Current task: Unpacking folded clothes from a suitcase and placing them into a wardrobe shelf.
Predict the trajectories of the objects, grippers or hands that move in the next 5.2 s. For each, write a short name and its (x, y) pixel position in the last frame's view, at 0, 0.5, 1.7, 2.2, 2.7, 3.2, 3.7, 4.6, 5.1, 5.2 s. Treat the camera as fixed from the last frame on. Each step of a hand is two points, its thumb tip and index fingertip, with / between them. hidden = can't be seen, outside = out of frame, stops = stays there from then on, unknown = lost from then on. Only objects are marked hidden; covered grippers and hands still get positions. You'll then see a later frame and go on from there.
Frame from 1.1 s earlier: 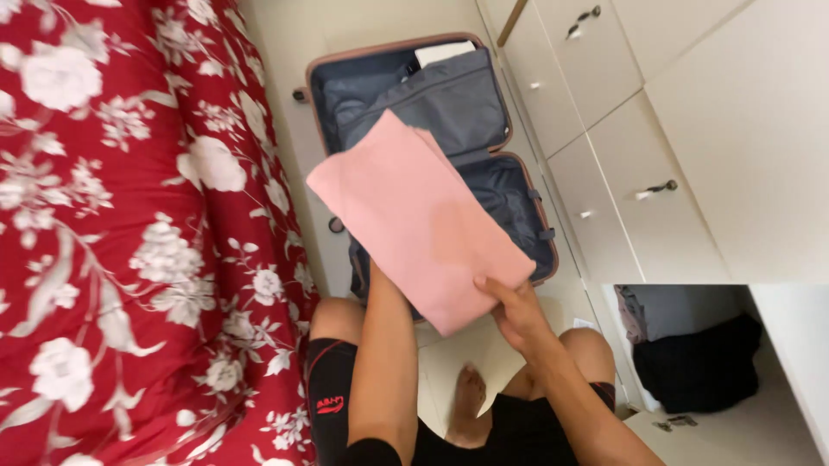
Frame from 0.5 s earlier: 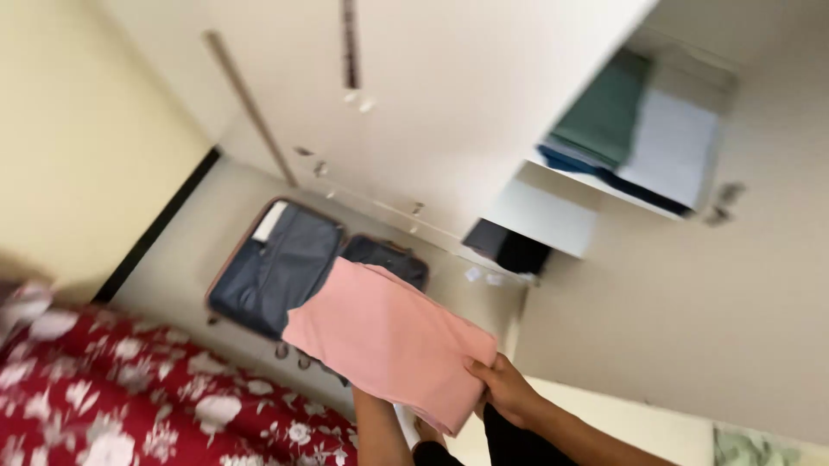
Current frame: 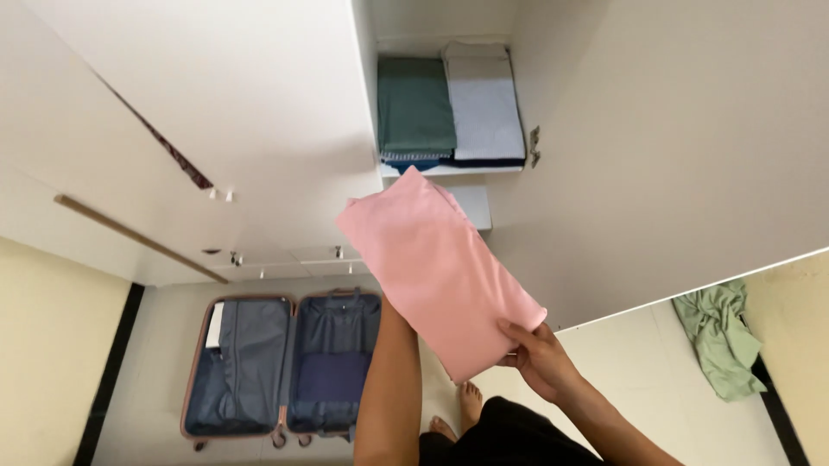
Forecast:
folded pink garment: (440, 272) (547, 201) (545, 113) (549, 110) (546, 119) (544, 113) (529, 66) (504, 94) (509, 89) (509, 89)
left hand: (440, 217)/(439, 213) (596, 125)/(592, 128) (539, 17)/(530, 16) (527, 36)/(512, 37) (520, 33)/(498, 37) (526, 46)/(498, 46) (532, 132)/(533, 97) (505, 149)/(516, 116) (505, 139)/(518, 109) (513, 137)/(521, 104)
right hand: (504, 322)/(496, 312) (593, 266)/(577, 261) (555, 147)/(553, 146) (562, 140)/(563, 137) (561, 144)/(562, 144) (558, 138)/(554, 146) (550, 113)/(552, 111) (496, 71)/(508, 52) (498, 47)/(512, 26) (499, 59)/(512, 38)

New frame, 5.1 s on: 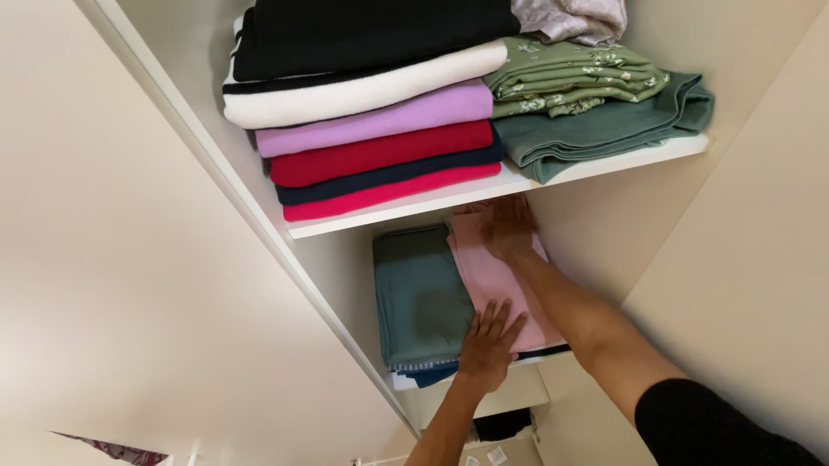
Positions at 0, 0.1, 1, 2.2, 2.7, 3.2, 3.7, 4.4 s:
left hand: (516, 354)/(523, 313) (525, 350)/(526, 307) outside outside outside outside outside outside
right hand: (483, 226)/(495, 200) (488, 240)/(497, 213) outside/(476, 462) outside outside outside outside outside

